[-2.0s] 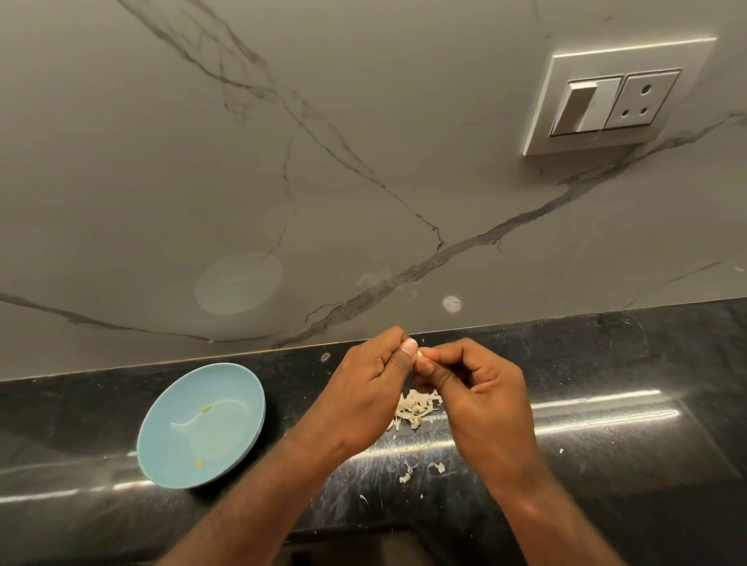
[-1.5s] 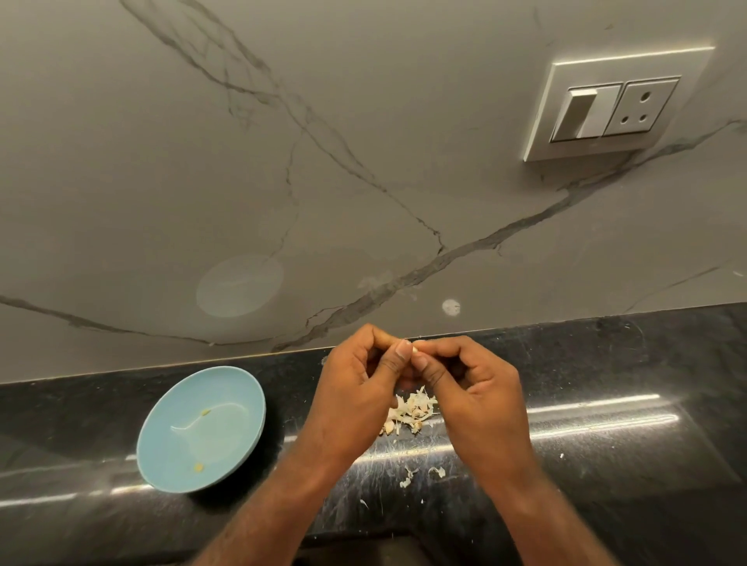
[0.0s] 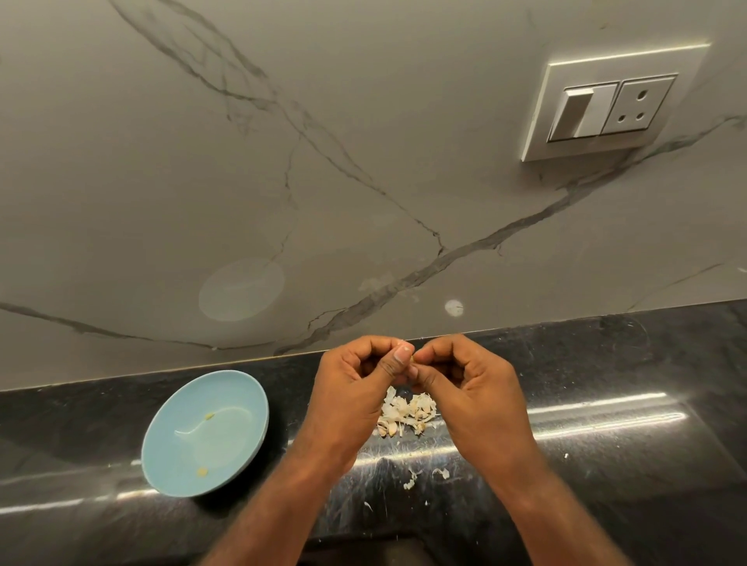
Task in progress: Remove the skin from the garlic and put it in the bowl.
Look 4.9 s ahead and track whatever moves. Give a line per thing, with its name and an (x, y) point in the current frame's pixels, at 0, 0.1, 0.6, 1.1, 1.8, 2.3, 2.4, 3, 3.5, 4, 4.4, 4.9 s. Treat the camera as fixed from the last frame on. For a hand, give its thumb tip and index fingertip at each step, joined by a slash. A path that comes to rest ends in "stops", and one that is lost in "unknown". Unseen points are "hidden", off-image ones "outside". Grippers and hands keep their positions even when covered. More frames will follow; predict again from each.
left hand: (405, 350)/(414, 348) (408, 352)/(414, 349) (411, 358)/(418, 348) (410, 363)/(418, 354) (411, 368)/(417, 360) (408, 364)/(412, 353) (408, 359)/(411, 351) (405, 361)/(411, 351) (406, 364)/(413, 356) (405, 358)/(413, 348) stops
right hand: (409, 366)/(409, 361) (411, 367)/(408, 364) (406, 373)/(415, 367) (406, 377)/(414, 371) (402, 379)/(409, 374) (410, 361)/(415, 367) (411, 363)/(415, 366) (413, 369)/(415, 364) (413, 368)/(414, 368) (412, 364)/(426, 366) (417, 363)/(415, 350) (414, 358)/(415, 363)

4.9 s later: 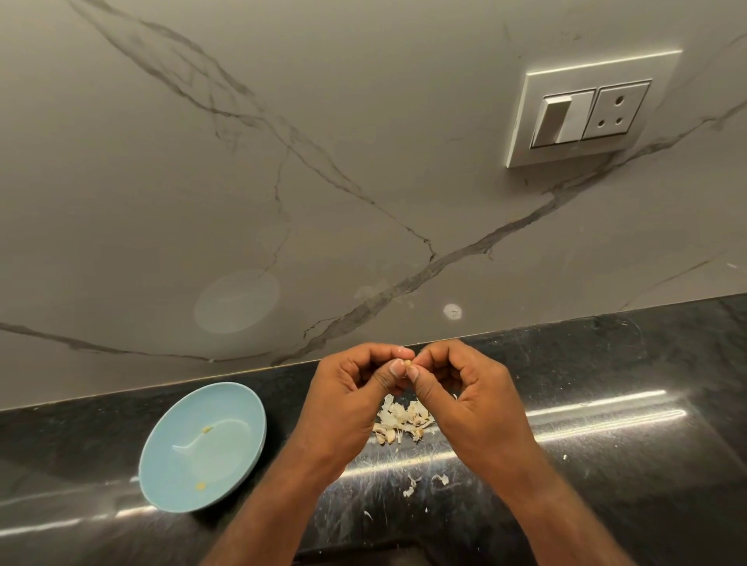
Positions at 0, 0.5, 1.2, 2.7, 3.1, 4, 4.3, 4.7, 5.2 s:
plump garlic clove: (407, 364) (398, 356) (410, 366) hidden hidden (228, 463) stops
left hand: (403, 365)/(414, 353) (394, 357)/(405, 345) (412, 376)/(410, 364) (382, 378)/(388, 369) (332, 416)/(339, 407) (320, 453)/(324, 462) (361, 442)/(353, 440) (345, 448)/(358, 451) (339, 441)/(350, 424)
right hand: (406, 364)/(407, 370) (435, 357)/(441, 360) (419, 371)/(409, 361) (410, 367)/(406, 366) (336, 378)/(336, 396) (227, 399)/(232, 413) (356, 385)/(364, 398) (441, 423)/(436, 413) (386, 437)/(384, 433)

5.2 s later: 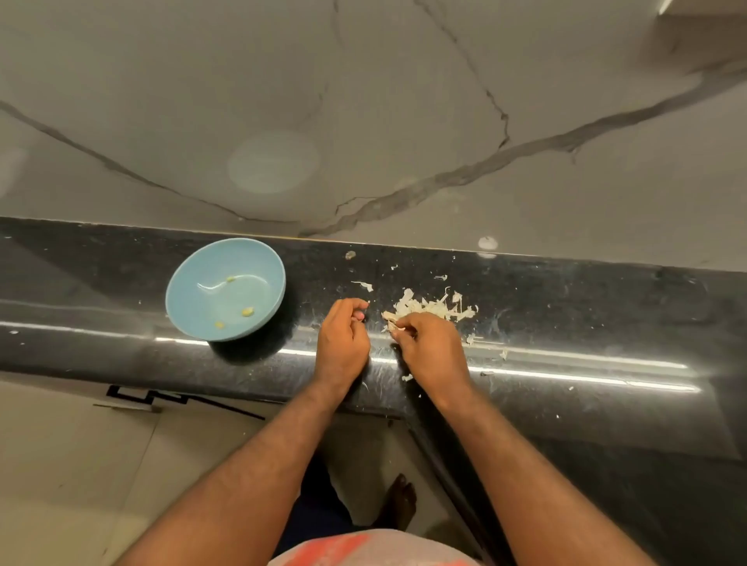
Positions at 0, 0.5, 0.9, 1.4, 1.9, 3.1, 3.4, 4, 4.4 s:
small garlic clove: hidden (398, 322) (419, 297) (404, 230) (403, 205) (426, 208) (423, 206) (412, 210) (418, 211)
left hand: (352, 319)/(365, 307) (357, 317)/(367, 311) (413, 299)/(422, 296) (395, 228)/(401, 234) (392, 199)/(406, 220) (420, 213)/(432, 207) (421, 209)/(430, 205) (414, 213)/(421, 208) (412, 213)/(417, 216)
right hand: (398, 326)/(397, 322) (405, 322)/(399, 320) (422, 298)/(420, 288) (442, 247)/(445, 223) (430, 209)/(425, 196) (429, 218)/(432, 199) (424, 217)/(424, 195) (417, 209)/(415, 197) (429, 216)/(424, 197)

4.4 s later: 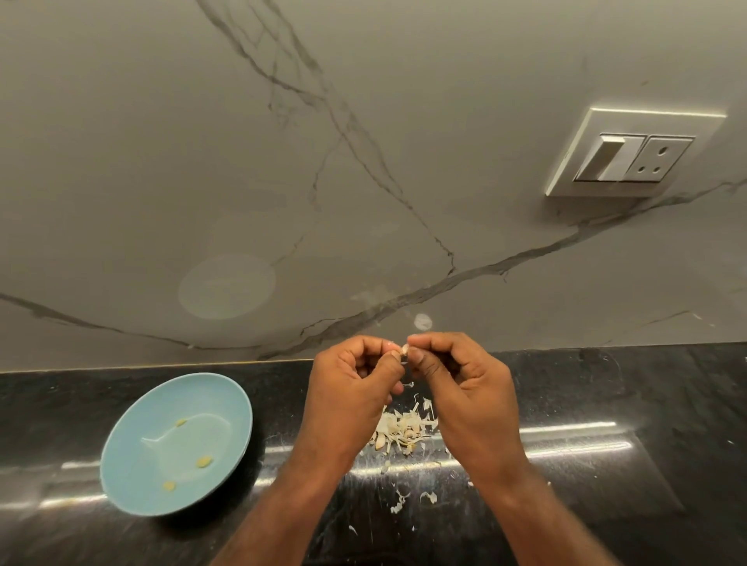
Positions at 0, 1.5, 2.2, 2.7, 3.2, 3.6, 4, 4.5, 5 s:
small garlic clove: (404, 350) (410, 357) (407, 360) (419, 358) (419, 360) (417, 362) (417, 366) (403, 360) (408, 364)
left hand: (398, 352)/(404, 355) (407, 354)/(409, 361) (406, 359)/(409, 364) (416, 367)/(422, 352) (416, 369)/(425, 352) (411, 366)/(423, 354) (415, 371)/(421, 360) (398, 360)/(409, 351) (402, 362)/(408, 351)
right hand: (414, 354)/(409, 339) (420, 361)/(411, 348) (413, 370)/(405, 356) (419, 361)/(418, 366) (419, 359)/(419, 369) (415, 363)/(418, 370) (413, 367)/(413, 377) (444, 342)/(438, 369) (408, 371)/(403, 366)

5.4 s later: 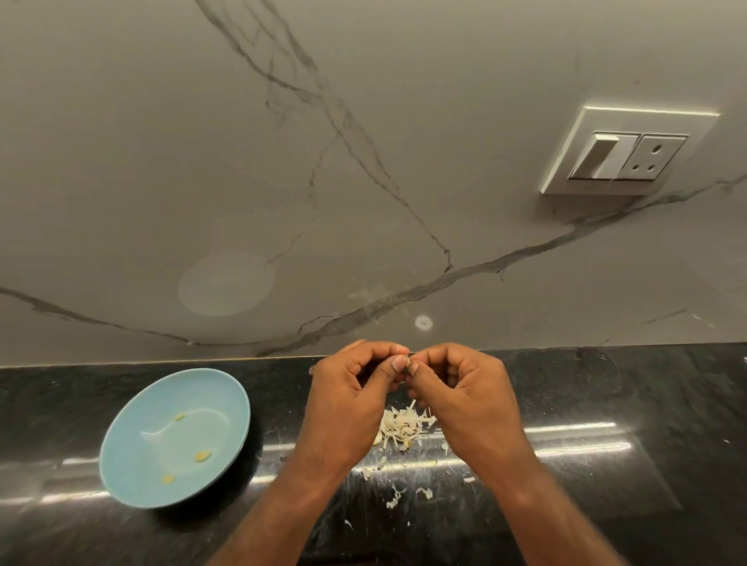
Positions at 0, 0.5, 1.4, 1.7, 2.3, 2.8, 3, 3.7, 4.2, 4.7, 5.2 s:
right hand: (401, 362)/(403, 371) (425, 353)/(423, 363) (412, 363)/(405, 363) (408, 368)/(407, 373) (408, 361)/(408, 363) (410, 357)/(406, 361) (410, 357)/(407, 360) (434, 344)/(436, 347) (409, 361)/(403, 360) (401, 361)/(400, 365) (399, 370)/(403, 339)

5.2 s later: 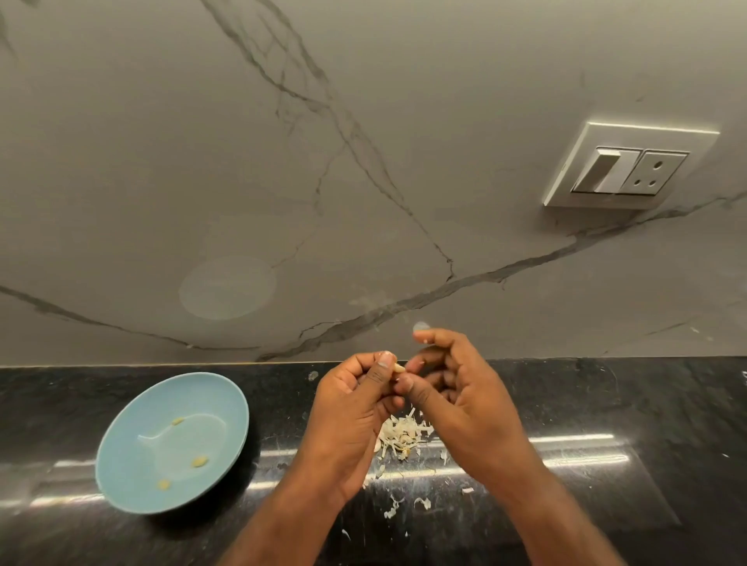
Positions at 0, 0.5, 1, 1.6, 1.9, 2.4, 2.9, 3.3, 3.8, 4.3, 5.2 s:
small garlic clove: (398, 369) (406, 365) (398, 371) (388, 379) (381, 358) (341, 484) stops
left hand: (392, 359)/(404, 363) (388, 377)/(400, 348) (403, 374)/(396, 399) (380, 358)/(383, 403) (342, 374)/(354, 409) (316, 431)/(324, 434) (303, 425)/(315, 426) (292, 424)/(304, 425) (305, 433)/(315, 431) (309, 453)/(308, 432) (346, 440)/(343, 431)
right hand: (401, 379)/(406, 348) (412, 362)/(404, 372) (404, 375)/(405, 393) (393, 377)/(388, 377) (382, 387)/(378, 371) (397, 374)/(390, 387) (332, 481)/(335, 477) (322, 447)/(322, 451) (281, 413)/(283, 413) (189, 411)/(191, 412) (413, 418)/(414, 412)

